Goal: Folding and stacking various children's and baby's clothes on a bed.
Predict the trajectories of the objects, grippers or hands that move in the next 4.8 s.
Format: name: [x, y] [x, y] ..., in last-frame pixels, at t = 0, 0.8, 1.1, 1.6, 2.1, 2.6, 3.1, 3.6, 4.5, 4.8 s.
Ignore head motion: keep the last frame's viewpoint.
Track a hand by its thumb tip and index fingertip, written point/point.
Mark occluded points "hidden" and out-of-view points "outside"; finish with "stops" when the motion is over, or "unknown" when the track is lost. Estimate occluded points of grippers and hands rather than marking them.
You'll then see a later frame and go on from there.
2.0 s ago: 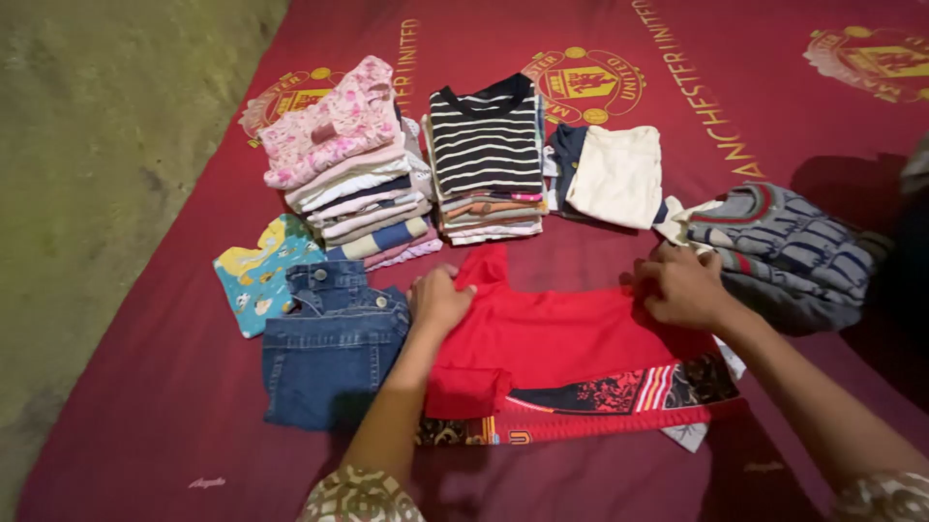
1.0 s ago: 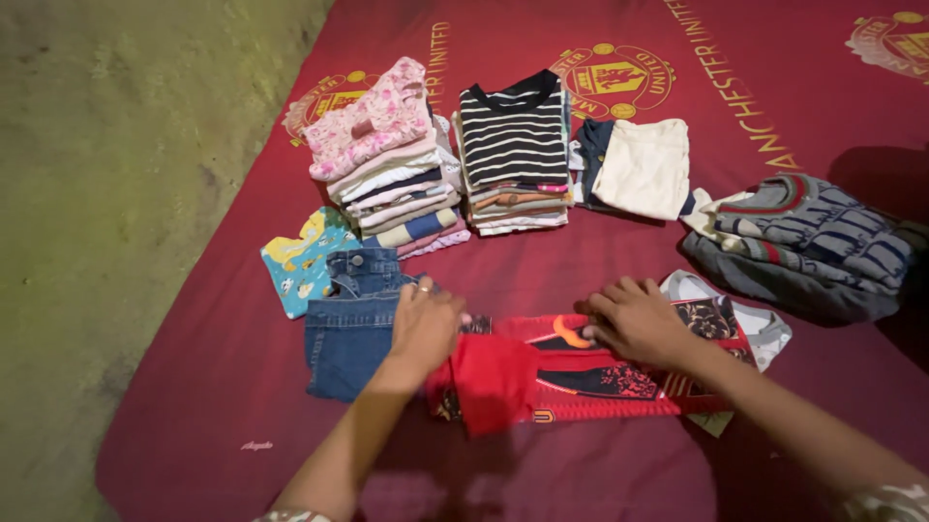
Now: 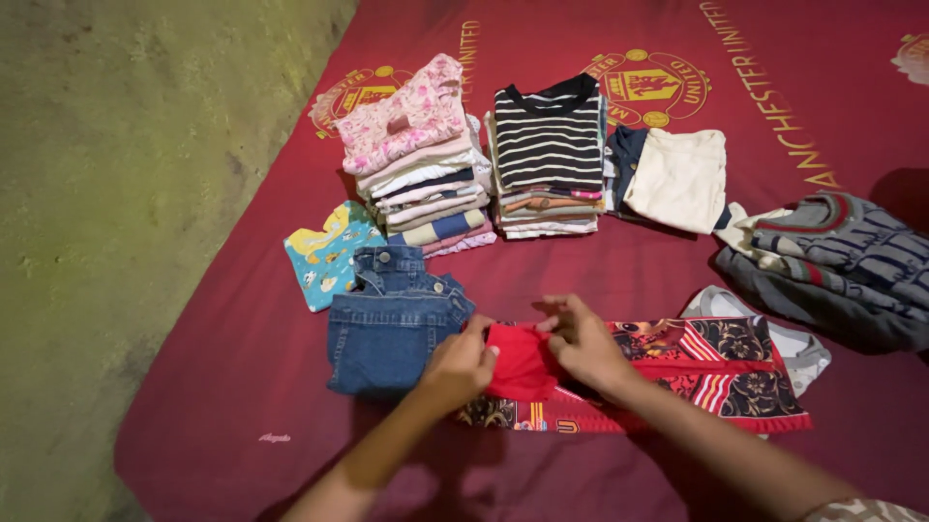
red printed jersey: [624, 377] [618, 369] [593, 366] [537, 367] [555, 323] [549, 310] [588, 109] [562, 100] [558, 134] [558, 134]
grey and navy patterned sweater: [845, 249] [845, 249] [845, 249] [845, 249] [845, 249] [845, 249] [845, 249] [845, 249] [820, 264] [928, 213]
left hand: [499, 350]/[490, 322] [584, 397]/[586, 333] [530, 302]/[555, 298] [494, 336]/[503, 334] [519, 320]/[536, 356] [492, 280]/[558, 279] [549, 115]/[548, 82] [520, 109]/[525, 72] [691, 243]/[678, 179] [730, 289]/[722, 238]
right hand: [548, 338]/[537, 303] [734, 363]/[768, 341] [672, 315]/[687, 287] [598, 333]/[614, 316] [580, 287]/[580, 279] [639, 288]/[626, 279] [655, 100]/[648, 115] [595, 105]/[598, 66] [838, 287]/[854, 248] outside

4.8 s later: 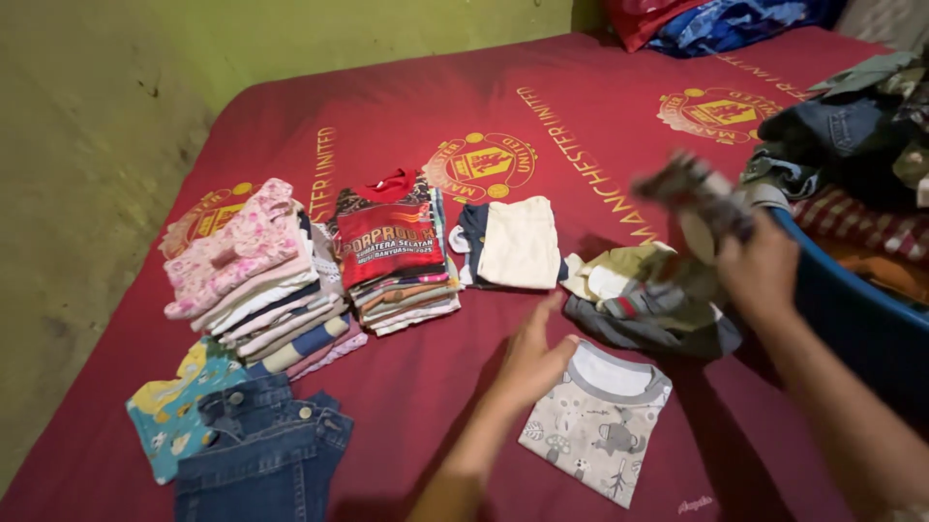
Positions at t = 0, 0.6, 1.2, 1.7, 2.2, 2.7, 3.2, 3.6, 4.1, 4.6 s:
grey and navy patterned sweater: [694, 225] [493, 258] [520, 243] [538, 258] [612, 269] [544, 335] [535, 309] [514, 310] [521, 433] [515, 440]
left hand: [569, 336]/[551, 290] [520, 288]/[526, 248] [453, 243]/[422, 200] [346, 230]/[328, 227] [477, 326]/[469, 251] [449, 269]/[479, 245] [439, 246]/[458, 242] [428, 242]/[431, 229] [396, 466]/[431, 456] [451, 432]/[489, 401]
right hand: [731, 235]/[735, 214] [592, 238]/[560, 205] [565, 189]/[588, 158] [648, 135]/[645, 140] [647, 152]/[630, 168] [685, 178]/[678, 188] [616, 186]/[611, 182] [583, 174]/[579, 143] outside [577, 435]/[507, 403]

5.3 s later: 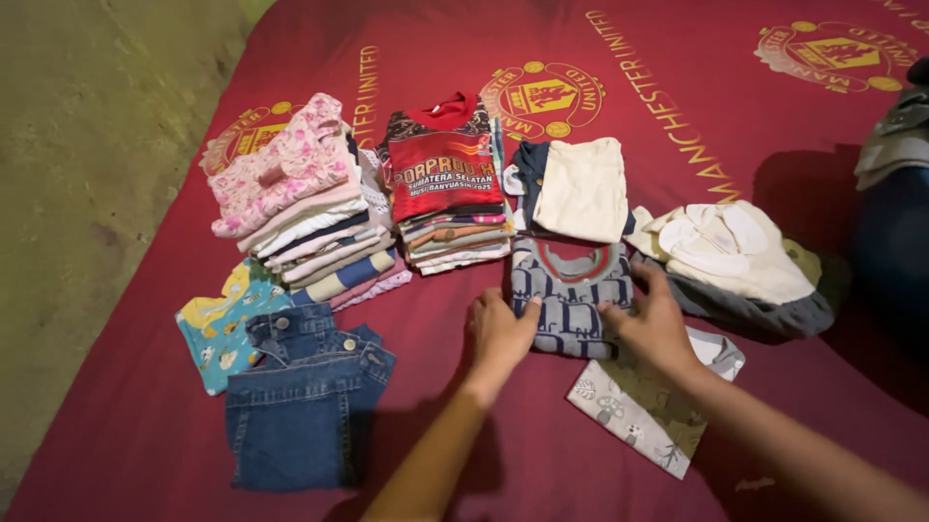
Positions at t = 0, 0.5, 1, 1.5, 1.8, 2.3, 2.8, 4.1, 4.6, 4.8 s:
grey and navy patterned sweater: [570, 297] [553, 305] [458, 193] [302, 151] [290, 140] [304, 135] [300, 151] stops
cream collared dress with grey skirt: [729, 267] [729, 267] [729, 267] [729, 267] [729, 267] [729, 267] [692, 259] [526, 226] [562, 193] [549, 205]
left hand: [532, 297]/[495, 288] [523, 285]/[523, 304] [333, 181]/[299, 149] [364, 229]/[350, 211] [283, 219]/[299, 208] [319, 207]/[291, 154] [522, 261]/[519, 206] [460, 95]/[464, 93] [381, 123]/[385, 99] [398, 131]/[404, 109]
right hand: [605, 301]/[627, 272] [575, 346]/[536, 281] [463, 175]/[468, 161] [329, 194]/[283, 147] [326, 192]/[282, 142] [339, 210]/[345, 130] [713, 270]/[701, 248] [583, 124]/[569, 99] [682, 64]/[669, 57] [686, 87]/[677, 78]

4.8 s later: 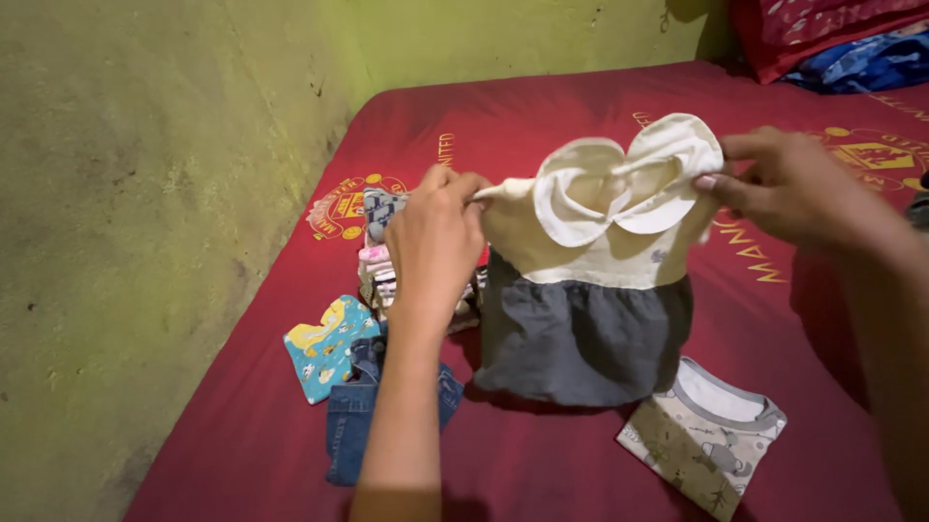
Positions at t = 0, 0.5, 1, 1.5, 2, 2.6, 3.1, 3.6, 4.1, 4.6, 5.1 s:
cream collared dress with grey skirt: [588, 271] [619, 270] [573, 412] [562, 422] [559, 430] [559, 426] [562, 434] [567, 434] [562, 432] [572, 430] [578, 436]
left hand: [478, 205]/[484, 191] [522, 185]/[535, 167] [499, 440]/[521, 428] [532, 445]/[514, 394] [500, 421]/[499, 413] [520, 408]/[524, 401] [526, 426]/[527, 413] [522, 422]/[526, 405] [523, 428]/[503, 395] [525, 430]/[491, 385] [526, 430]/[490, 383]
right hand: [699, 188]/[695, 180] [704, 155]/[688, 140] outside/[548, 512] [618, 380]/[588, 342] [636, 418]/[604, 390] [614, 416]/[609, 403] [532, 429]/[526, 400] [553, 371]/[547, 383] [547, 424]/[520, 389] [587, 361]/[574, 323] [559, 391]/[545, 357]

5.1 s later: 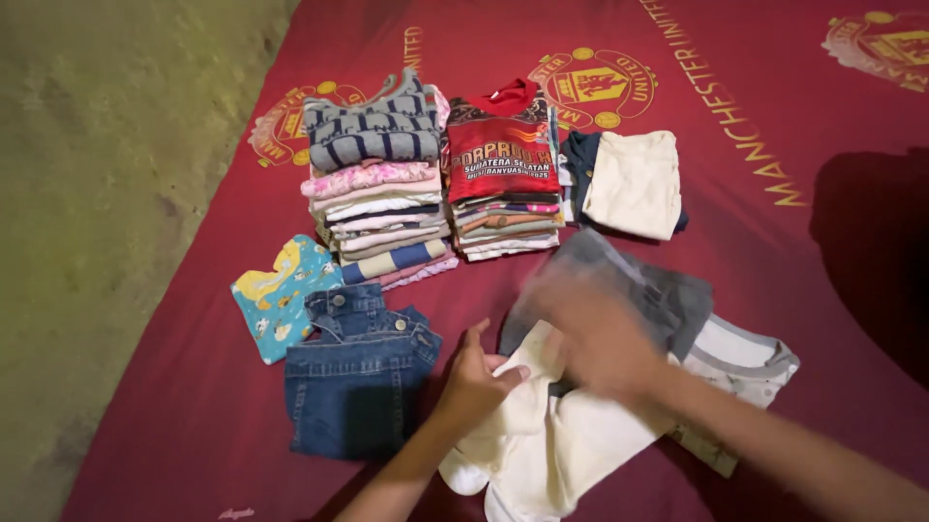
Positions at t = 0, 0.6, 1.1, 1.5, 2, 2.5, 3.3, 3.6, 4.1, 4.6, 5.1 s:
cream collared dress with grey skirt: [581, 377] [571, 372] [569, 365] [565, 364] [565, 365] [575, 376] [626, 324] [626, 322] [700, 128] [665, 175] [715, 196]
left hand: [525, 371]/[485, 321] [526, 370]/[490, 295] [480, 363]/[491, 341] [476, 399]/[515, 357] [478, 408]/[527, 374] [454, 384]/[502, 352] [580, 296]/[559, 286] [581, 296]/[554, 293] [668, 132]/[618, 119] [637, 175]/[620, 183] [671, 252]/[628, 255]
right hand: [563, 333]/[548, 295] [615, 424]/[600, 375] [546, 406]/[537, 392] [563, 399]/[539, 372] [626, 352]/[571, 313] [650, 425]/[586, 337] [636, 333]/[632, 330] [656, 330]/[711, 337] [730, 128]/[762, 109] [697, 167]/[730, 138] [757, 209]/[823, 177]

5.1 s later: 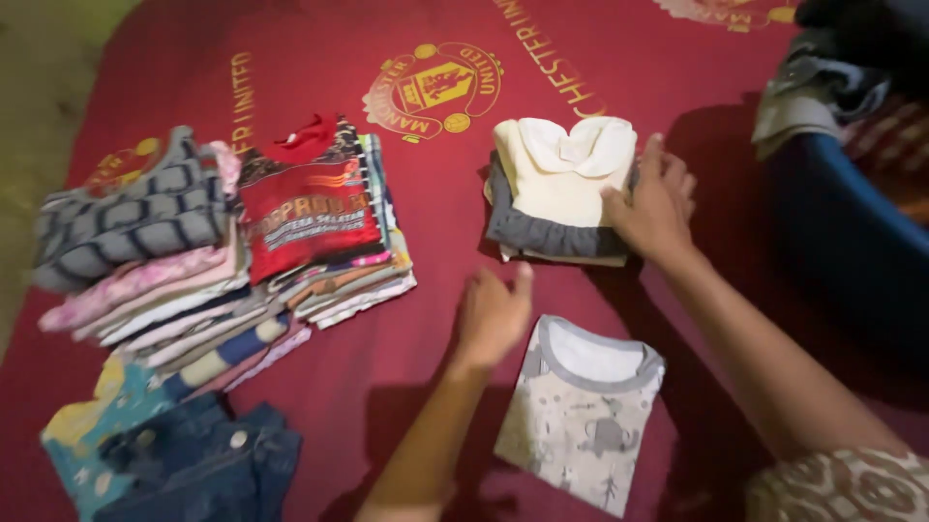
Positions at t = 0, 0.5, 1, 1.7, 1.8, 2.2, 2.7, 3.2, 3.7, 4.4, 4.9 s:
grey elephant-print baby shirt: [584, 410] [626, 413] [744, 387] stops
pale pink sleeveless baby garment: hidden outside outside outside outside [571, 212] [492, 400] [507, 397] [487, 329] [493, 392] [505, 389]
left hand: [528, 269]/[493, 278] [602, 398]/[597, 377] [897, 331]/[866, 225] outside outside [455, 281]/[475, 279] [340, 440]/[378, 430] [433, 473]/[376, 415] [407, 448]/[388, 368] [421, 460]/[367, 417] [430, 444]/[380, 423]
right hand: [603, 196]/[654, 147] [632, 377]/[630, 360] outside outside outside [636, 191]/[587, 85] outside [513, 457]/[505, 360] [509, 427]/[468, 323] [517, 428]/[510, 381] [517, 429]/[566, 379]

